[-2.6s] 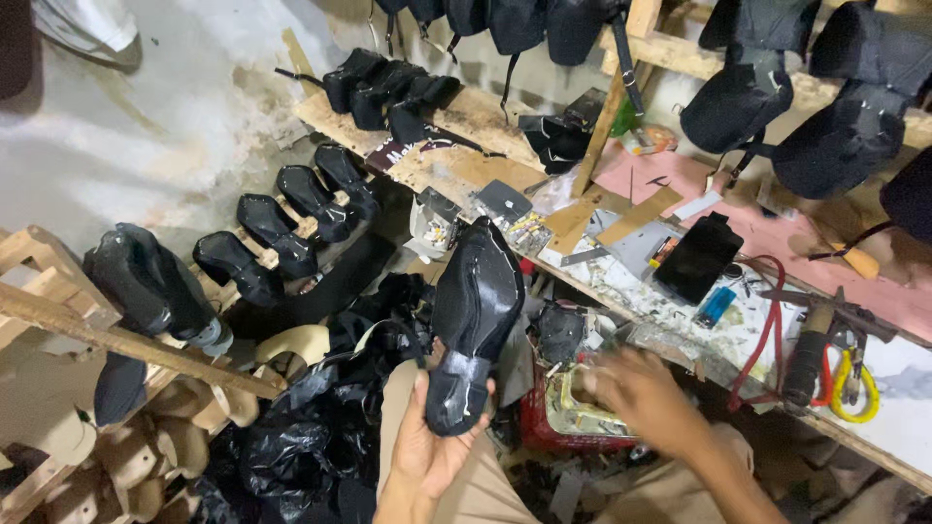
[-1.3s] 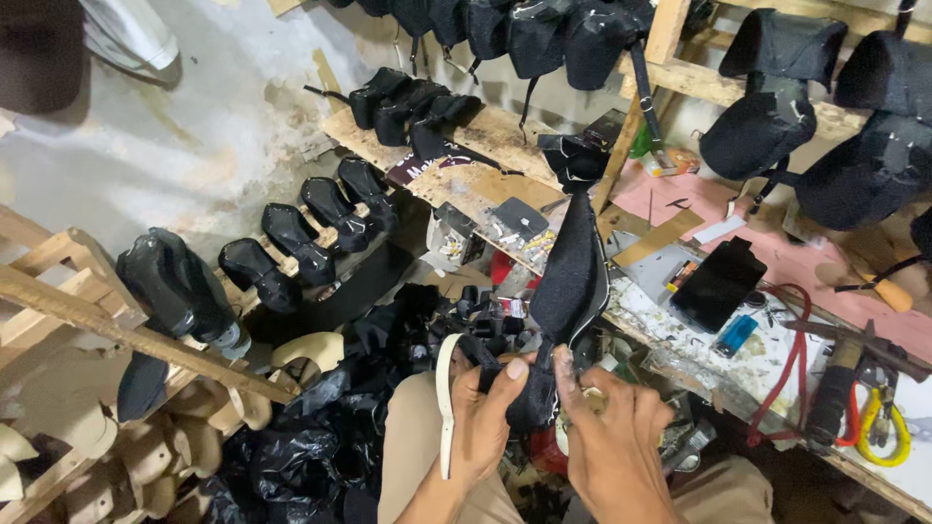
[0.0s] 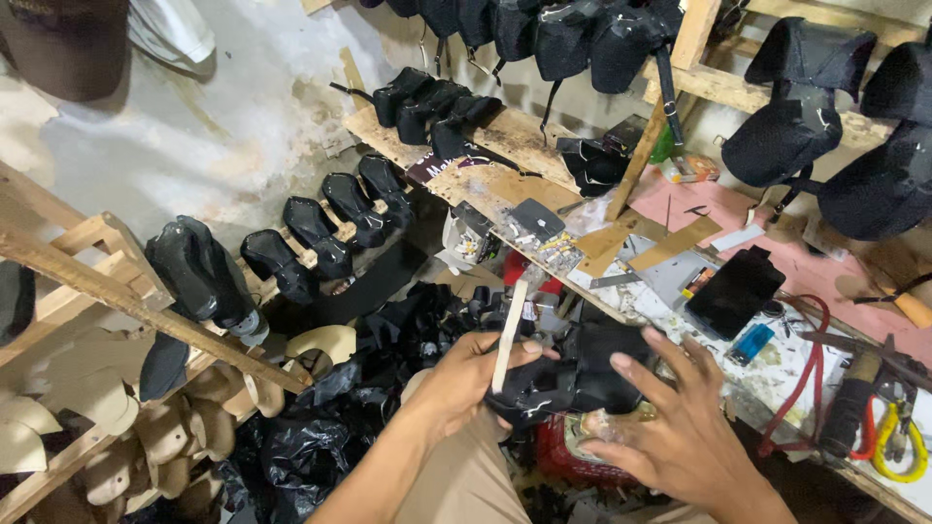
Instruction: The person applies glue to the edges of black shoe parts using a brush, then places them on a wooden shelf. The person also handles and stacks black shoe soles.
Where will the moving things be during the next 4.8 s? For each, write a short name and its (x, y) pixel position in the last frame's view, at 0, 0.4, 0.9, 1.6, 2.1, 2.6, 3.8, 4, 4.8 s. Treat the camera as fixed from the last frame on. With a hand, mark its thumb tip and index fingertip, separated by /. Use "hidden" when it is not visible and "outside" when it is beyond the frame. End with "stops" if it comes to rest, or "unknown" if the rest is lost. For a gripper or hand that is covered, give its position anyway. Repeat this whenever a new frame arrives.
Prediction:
black pointed shoe with ankle strap: (575, 378) (541, 371) (515, 374) (481, 419) (474, 432) (510, 438) (526, 425) (519, 430) (517, 424)
left hand: (534, 347)/(548, 354) (484, 353)/(501, 316) (485, 335)/(503, 330) (496, 320)/(507, 342) (511, 328)/(523, 348) (545, 345)/(555, 372) (549, 327)/(561, 354) (546, 330)/(563, 352) (544, 316)/(565, 340)
right hand: (595, 446)/(598, 426) (548, 442)/(586, 364) (548, 414)/(542, 348) (588, 401)/(549, 372) (613, 438)/(636, 427) (615, 436)/(600, 403) (583, 427)/(556, 410) (622, 423)/(575, 382) (593, 423)/(550, 396)

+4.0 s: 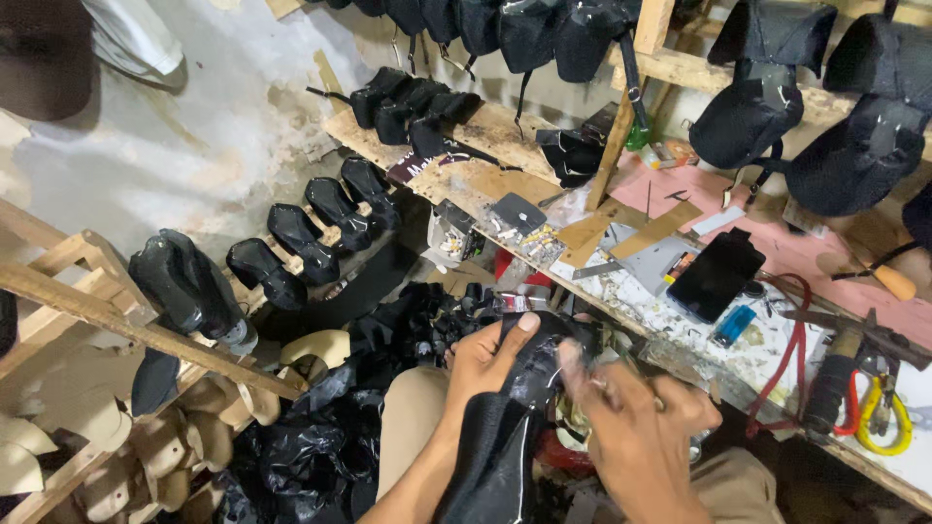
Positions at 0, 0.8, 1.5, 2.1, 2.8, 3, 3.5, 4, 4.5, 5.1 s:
black pointed shoe with ankle strap: (505, 422) (502, 416) (523, 339) (488, 376) (527, 381) (522, 386) (529, 383) (533, 388) (491, 364) (496, 372)
left hand: (527, 322)/(546, 343) (524, 308)/(547, 330) (521, 364)/(534, 342) (453, 353)/(496, 358) (499, 383)/(532, 385) (495, 385)/(527, 392) (503, 370)/(538, 384) (515, 359)/(547, 370) (462, 318)/(501, 321) (473, 327)/(504, 335)
right hand: (608, 410)/(559, 371) (578, 411)/(533, 388) (539, 403)/(551, 347) (607, 433)/(630, 419) (590, 411)/(555, 356) (601, 403)/(543, 374) (591, 407)/(546, 380) (577, 406)/(548, 379) (590, 417)/(572, 383) (625, 400)/(614, 405)

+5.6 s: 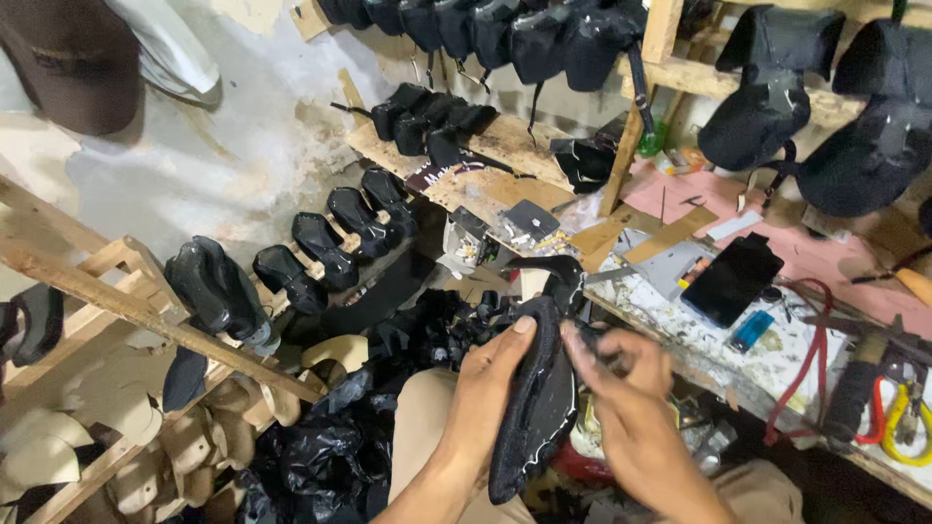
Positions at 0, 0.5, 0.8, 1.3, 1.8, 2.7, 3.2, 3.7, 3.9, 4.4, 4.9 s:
black pointed shoe with ankle strap: (539, 378) (550, 380) (542, 371) (534, 357) (520, 344) (563, 315) (561, 335) (503, 344) (521, 357) (562, 362) (580, 364)
left hand: (524, 326)/(556, 344) (536, 324)/(565, 337) (530, 316)/(559, 330) (515, 307)/(545, 317) (489, 300)/(516, 307) (562, 337)/(532, 272) (561, 366)/(530, 320) (474, 348)/(484, 318) (499, 362)/(502, 336) (547, 370)/(551, 346) (566, 369)/(571, 344)
right hand: (601, 397)/(564, 347) (591, 412)/(546, 409) (574, 433)/(537, 424) (574, 428)/(534, 429) (577, 418)/(537, 414) (566, 321)/(639, 235) (561, 349)/(621, 267) (620, 442)/(640, 420) (628, 436)/(655, 426) (647, 414)/(625, 403) (627, 403)/(605, 359)

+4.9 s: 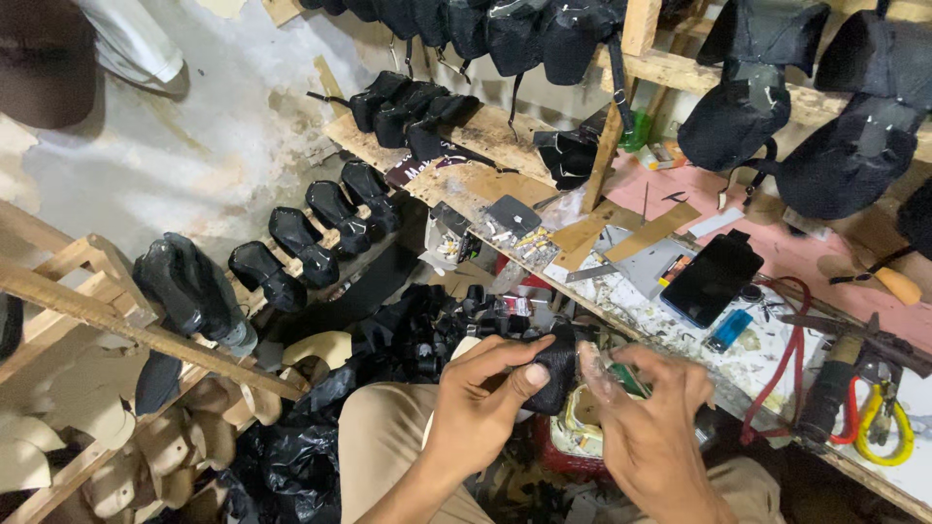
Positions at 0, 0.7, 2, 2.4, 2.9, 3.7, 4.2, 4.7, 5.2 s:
black pointed shoe with ankle strap: (556, 367) (543, 381) (537, 368) (537, 392) (508, 375) (529, 404) (525, 416) (523, 398) (514, 357)
left hand: (542, 372)/(549, 346) (536, 346)/(550, 347) (516, 346)/(533, 352) (519, 356)/(531, 367) (487, 344)/(498, 341) (523, 379)/(538, 367) (520, 375)/(533, 368) (512, 346)/(522, 343) (505, 340)/(510, 328)
right hand: (604, 404)/(582, 362) (621, 373)/(577, 357) (610, 345)/(597, 284) (631, 361)/(557, 337) (598, 429)/(595, 398) (599, 404)/(571, 358) (595, 383)/(550, 363) (592, 414)/(542, 402) (559, 453)/(526, 429)

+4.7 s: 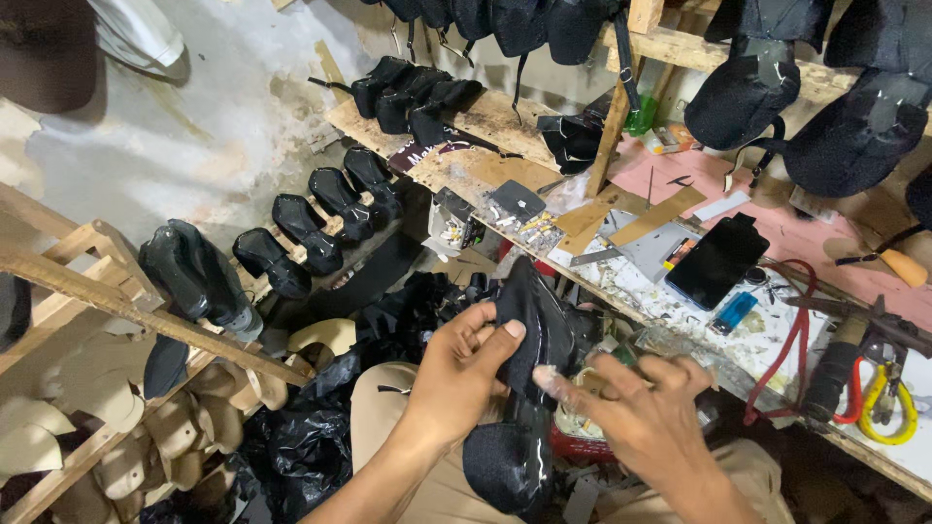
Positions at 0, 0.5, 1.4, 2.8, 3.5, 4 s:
black pointed shoe with ankle strap: (527, 378) (519, 338) (517, 368) (487, 256) (467, 194) (494, 130)
left hand: (517, 328)/(526, 325) (510, 321)/(515, 310) (507, 330)/(518, 325) (452, 245)/(454, 243) (452, 155)/(458, 152) (494, 85)/(496, 88)
right hand: (595, 395)/(546, 382) (563, 433)/(531, 409) (593, 399)/(535, 387) (536, 324)/(613, 238) (551, 320)/(573, 286) (477, 275)/(456, 264)

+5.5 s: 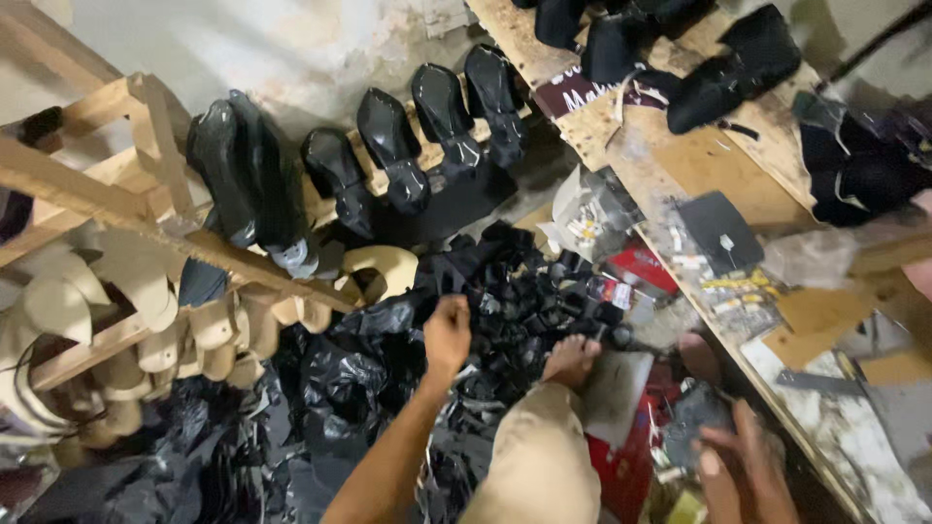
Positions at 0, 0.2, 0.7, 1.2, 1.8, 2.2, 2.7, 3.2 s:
small black heel block: hidden hidden hidden (490, 320) (622, 494) (651, 519) outside outside
left hand: (468, 302)/(466, 296) (502, 349)/(490, 320) (502, 331)/(490, 304) (485, 320)/(505, 301) outside/(637, 460) outside/(658, 481) outside/(682, 505) outside/(678, 502)
right hand: (713, 457)/(742, 414) (708, 460)/(747, 419) (679, 454)/(713, 417) outside outside/(714, 517) outside outside outside

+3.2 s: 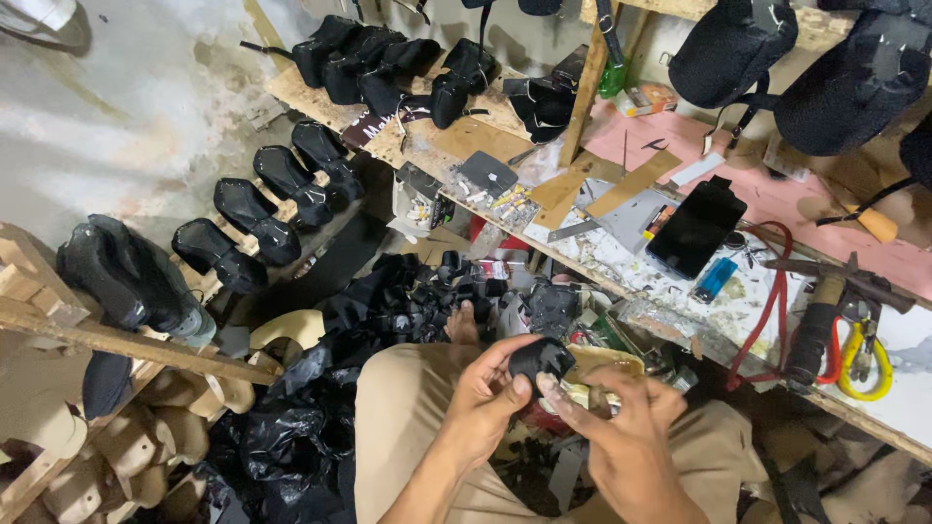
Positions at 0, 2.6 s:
small black heel block: (539, 365) (386, 498)
left hand: (526, 381)/(539, 342) (404, 506)/(372, 513)

